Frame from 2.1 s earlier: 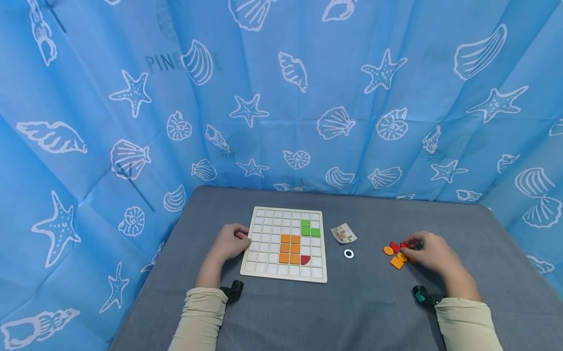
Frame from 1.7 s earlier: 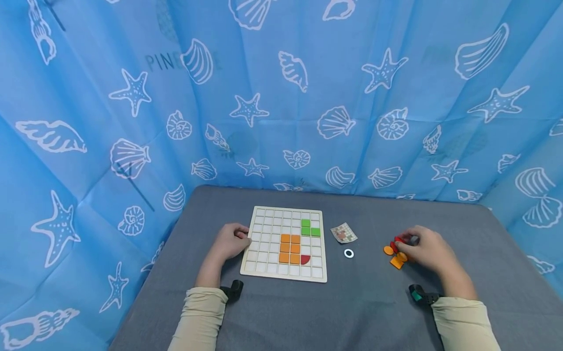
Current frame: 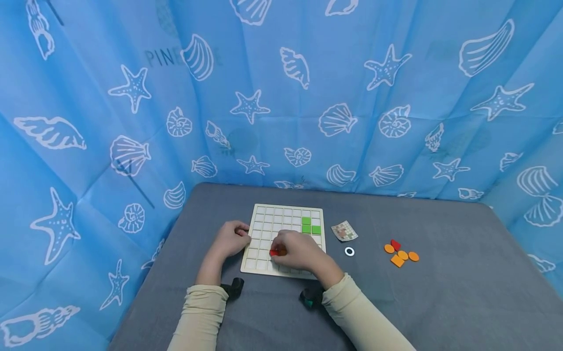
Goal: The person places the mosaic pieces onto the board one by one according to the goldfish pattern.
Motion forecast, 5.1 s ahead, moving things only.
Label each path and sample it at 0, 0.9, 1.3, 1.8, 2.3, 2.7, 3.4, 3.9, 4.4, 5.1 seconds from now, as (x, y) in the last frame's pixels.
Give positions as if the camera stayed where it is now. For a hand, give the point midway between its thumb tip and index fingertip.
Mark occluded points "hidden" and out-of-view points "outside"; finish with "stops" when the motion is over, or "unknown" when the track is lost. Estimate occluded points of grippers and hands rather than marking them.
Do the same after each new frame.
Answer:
round black-and-white eye tile: (349, 252) (349, 252) (349, 252) (349, 252) (349, 252) (349, 252) (349, 252) (332, 244) (284, 243) (275, 244)
right hand: (277, 257) (276, 256) (278, 256) (280, 254) (326, 240) (352, 250) (353, 253) (336, 247) (288, 245) (279, 246)

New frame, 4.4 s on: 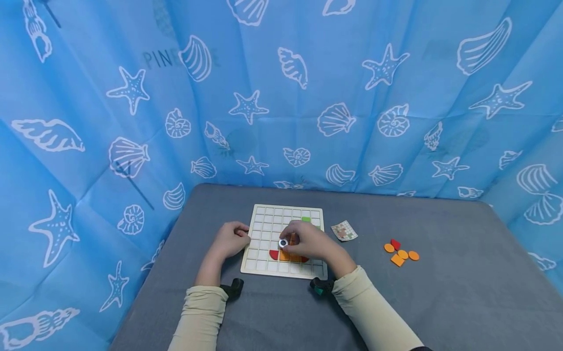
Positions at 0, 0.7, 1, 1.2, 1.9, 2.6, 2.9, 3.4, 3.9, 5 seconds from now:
orange square tile: (398, 260) (398, 260) (398, 260) (398, 260) (398, 260) (398, 260) (396, 261) (396, 261) (394, 261) (384, 258)
right hand: (288, 245) (278, 246) (278, 245) (278, 245) (308, 237) (396, 252) (400, 258) (398, 263) (397, 263) (387, 260)

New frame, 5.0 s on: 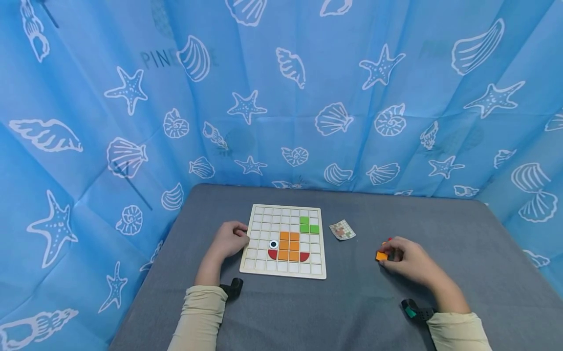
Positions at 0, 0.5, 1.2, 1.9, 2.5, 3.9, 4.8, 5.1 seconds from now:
orange square tile: (382, 256) (333, 233) (279, 231) (274, 233) stops
right hand: (385, 258) (337, 236) (281, 234) (278, 234) (278, 235) (278, 241) (345, 241) (380, 241)

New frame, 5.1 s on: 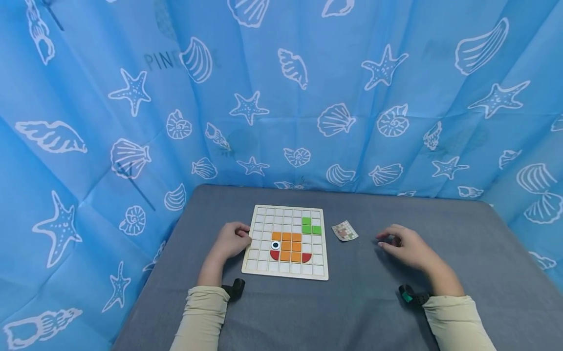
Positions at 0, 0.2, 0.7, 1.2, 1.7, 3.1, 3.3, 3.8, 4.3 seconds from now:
red quarter-circle tile: (396, 244) (395, 244) (394, 244) (393, 241) (393, 243) (346, 222) (320, 219) (282, 224) (278, 227)
right hand: (383, 242) (396, 245) (400, 246) (398, 243) (398, 245) (350, 225) (324, 221) (285, 226) (280, 229)

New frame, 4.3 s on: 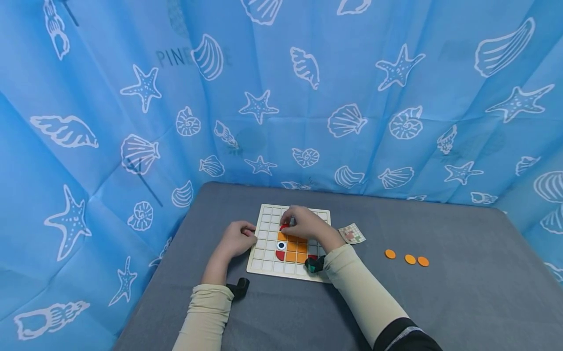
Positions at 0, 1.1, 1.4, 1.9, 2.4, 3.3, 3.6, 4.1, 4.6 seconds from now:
orange round tile: (423, 261) (423, 261) (423, 261) (423, 261) (425, 262) (412, 250) (393, 242) (345, 229) (295, 237)
right hand: (286, 230) (311, 222) (358, 227) (420, 251) (432, 265) (416, 254) (398, 245) (350, 232) (300, 239)

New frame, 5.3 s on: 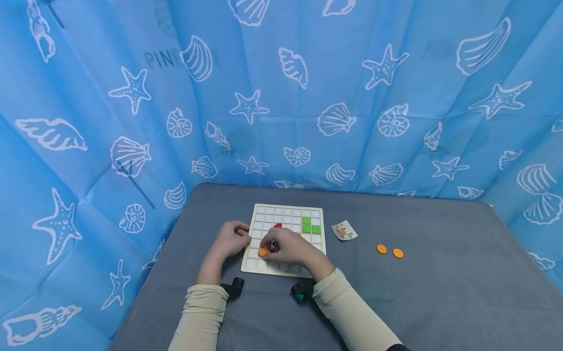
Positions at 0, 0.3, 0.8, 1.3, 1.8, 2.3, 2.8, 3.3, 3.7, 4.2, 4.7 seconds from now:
orange round tile: (398, 253) (398, 253) (398, 253) (398, 253) (398, 253) (397, 252) (398, 253) (397, 253) (398, 253) (383, 240) (321, 224)
right hand: (267, 253) (267, 254) (268, 254) (296, 239) (369, 239) (402, 251) (401, 253) (401, 254) (401, 255) (386, 242) (325, 227)

